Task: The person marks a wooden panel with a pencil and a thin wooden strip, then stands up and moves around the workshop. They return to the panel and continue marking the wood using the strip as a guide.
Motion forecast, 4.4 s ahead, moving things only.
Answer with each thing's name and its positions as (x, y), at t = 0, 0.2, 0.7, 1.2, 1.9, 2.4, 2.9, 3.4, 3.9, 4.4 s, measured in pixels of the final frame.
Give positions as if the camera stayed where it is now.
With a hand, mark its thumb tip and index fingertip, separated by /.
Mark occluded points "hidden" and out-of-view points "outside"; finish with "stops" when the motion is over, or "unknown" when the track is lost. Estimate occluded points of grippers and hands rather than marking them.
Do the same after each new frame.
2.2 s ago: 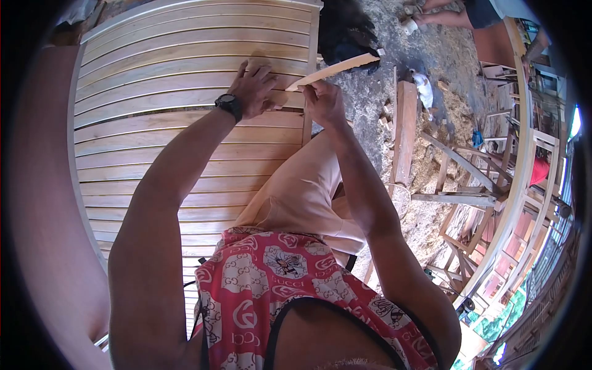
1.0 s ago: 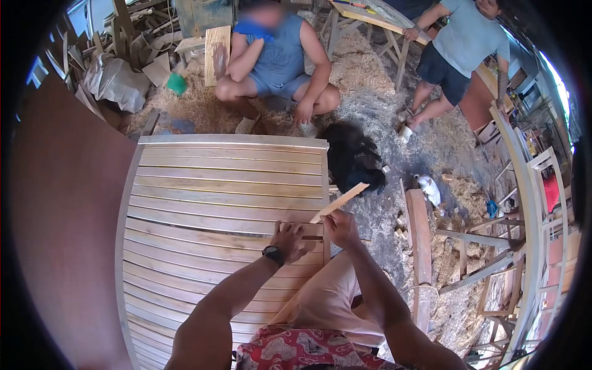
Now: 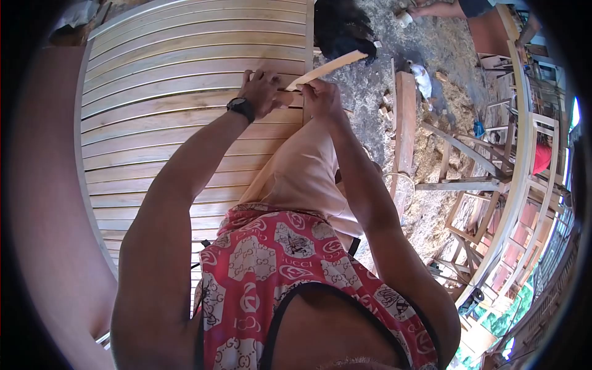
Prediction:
thin wooden strip: (327, 68) (327, 71) (326, 64) (330, 66) (342, 56) (326, 80) (318, 91) (318, 90) (320, 82) (320, 81)
left hand: (283, 105)/(277, 83) (283, 103)/(279, 83) (282, 102)/(279, 87) (284, 103)/(280, 90) (279, 103)/(278, 87) (275, 115)/(275, 97) (274, 121)/(276, 105) (276, 119)/(274, 104) (273, 117)/(283, 110) (276, 119)/(279, 112)
right hand: (300, 85)/(300, 82) (299, 86)/(300, 82) (298, 85)/(299, 80) (301, 83)/(299, 80) (308, 80)/(307, 76) (304, 96)/(304, 94) (298, 106)/(297, 104) stops

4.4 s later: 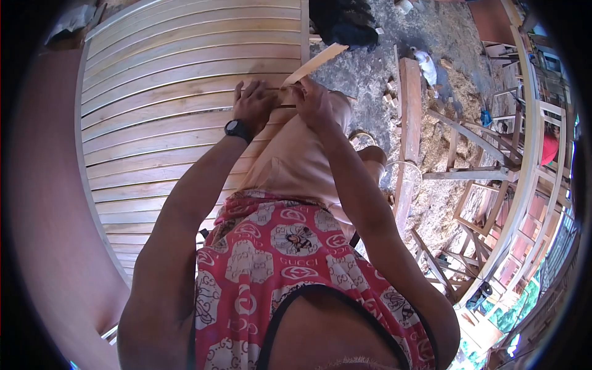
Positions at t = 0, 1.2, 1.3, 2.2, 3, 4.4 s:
thin wooden strip: (315, 63) (314, 96) (314, 99) (309, 100) (295, 92) (327, 67)
left hand: (273, 104)/(276, 97) (272, 121)/(274, 98) (273, 120)/(274, 98) (274, 120)/(274, 104) (274, 118)/(271, 112) (269, 113)/(252, 108)
right hand: (291, 87)/(293, 82) (295, 107)/(297, 106) (294, 107)/(297, 105) (295, 109)/(297, 102) (292, 107)/(295, 101) (299, 97)/(303, 96)

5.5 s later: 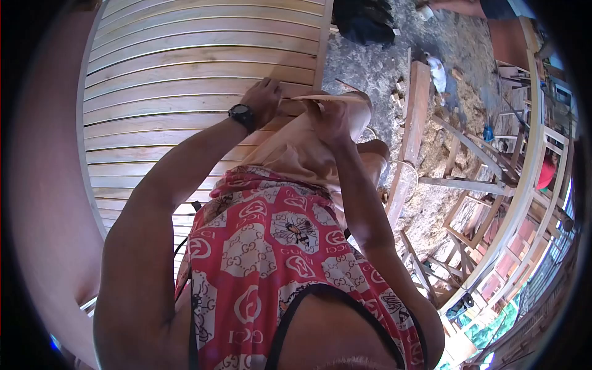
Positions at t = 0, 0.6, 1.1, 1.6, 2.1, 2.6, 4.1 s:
thin wooden strip: (327, 98) (326, 100) (314, 108) (396, 109) (391, 103) (387, 125) (399, 231)
left hand: (281, 111)/(279, 92) (283, 113)/(282, 99) (276, 123)/(286, 109) (275, 132)/(281, 111) (273, 129)/(280, 111) (274, 133)/(273, 117) (276, 129)/(282, 116)
right hand: (307, 101)/(305, 95) (306, 101)/(308, 94) (301, 115)/(304, 99) (353, 106)/(357, 97) (391, 105)/(387, 98) (387, 127)/(387, 124) (384, 234)/(389, 229)

